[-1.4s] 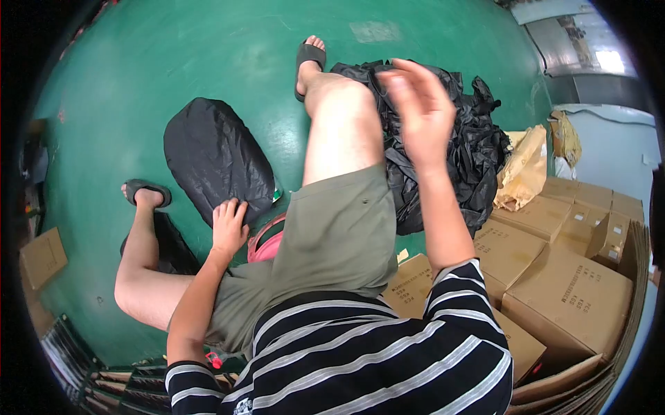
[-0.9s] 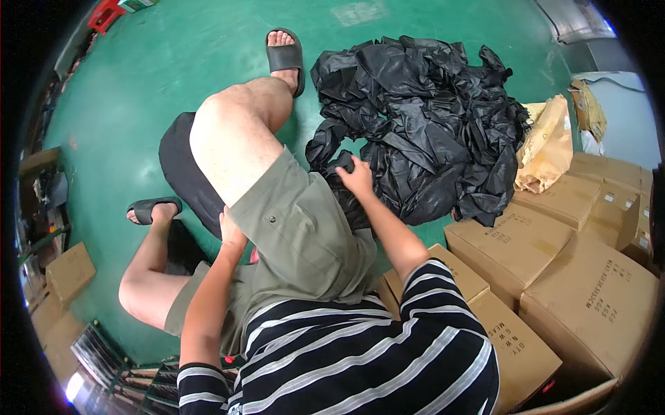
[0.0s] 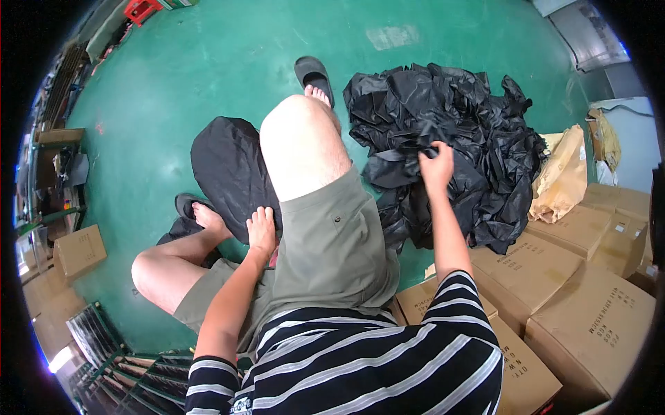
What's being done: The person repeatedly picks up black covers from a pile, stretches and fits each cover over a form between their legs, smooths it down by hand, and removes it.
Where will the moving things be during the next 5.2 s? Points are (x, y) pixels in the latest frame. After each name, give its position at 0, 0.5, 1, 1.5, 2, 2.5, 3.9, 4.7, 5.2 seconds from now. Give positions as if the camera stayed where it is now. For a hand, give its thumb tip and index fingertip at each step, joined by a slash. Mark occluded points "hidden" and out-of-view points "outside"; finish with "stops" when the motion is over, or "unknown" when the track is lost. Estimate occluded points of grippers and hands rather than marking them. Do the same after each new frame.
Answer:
black fabric cover: (402, 162) (426, 38) (147, 124) (130, 118) (151, 105) (159, 149) (150, 128) (157, 158) (169, 181)
left hand: (269, 226)/(269, 216) (253, 213)/(248, 192) (134, 134)/(143, 120) (132, 126)/(136, 116) (128, 128)/(130, 121) (124, 148)/(135, 133) (119, 148)/(126, 135) (136, 162)/(153, 145) (149, 171)/(168, 157)
right hand: (421, 155)/(433, 145) (450, 18)/(457, 12) (146, 105)/(145, 86) (135, 111)/(136, 93) (158, 78)/(163, 75) (154, 106)/(153, 110) (171, 48)/(171, 68) (141, 112)/(147, 122) (175, 148)/(176, 147)

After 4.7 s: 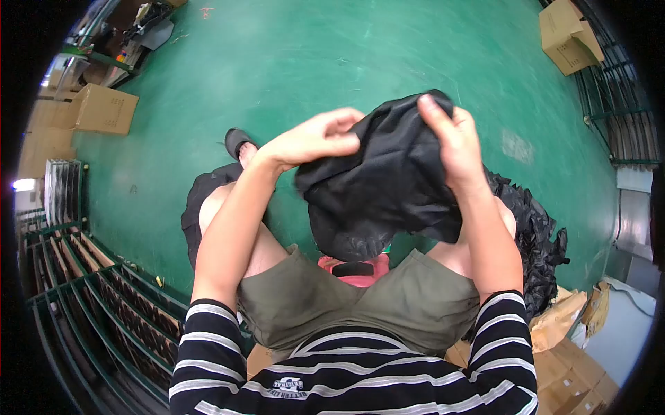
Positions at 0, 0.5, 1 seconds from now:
black fabric cover: (390, 166) (369, 191) (409, 149)
left hand: (357, 142)/(370, 131) (351, 158)/(366, 154) (365, 139)/(364, 106)
right hand: (419, 104)/(408, 117) (429, 187)/(400, 165) (443, 135)/(422, 127)

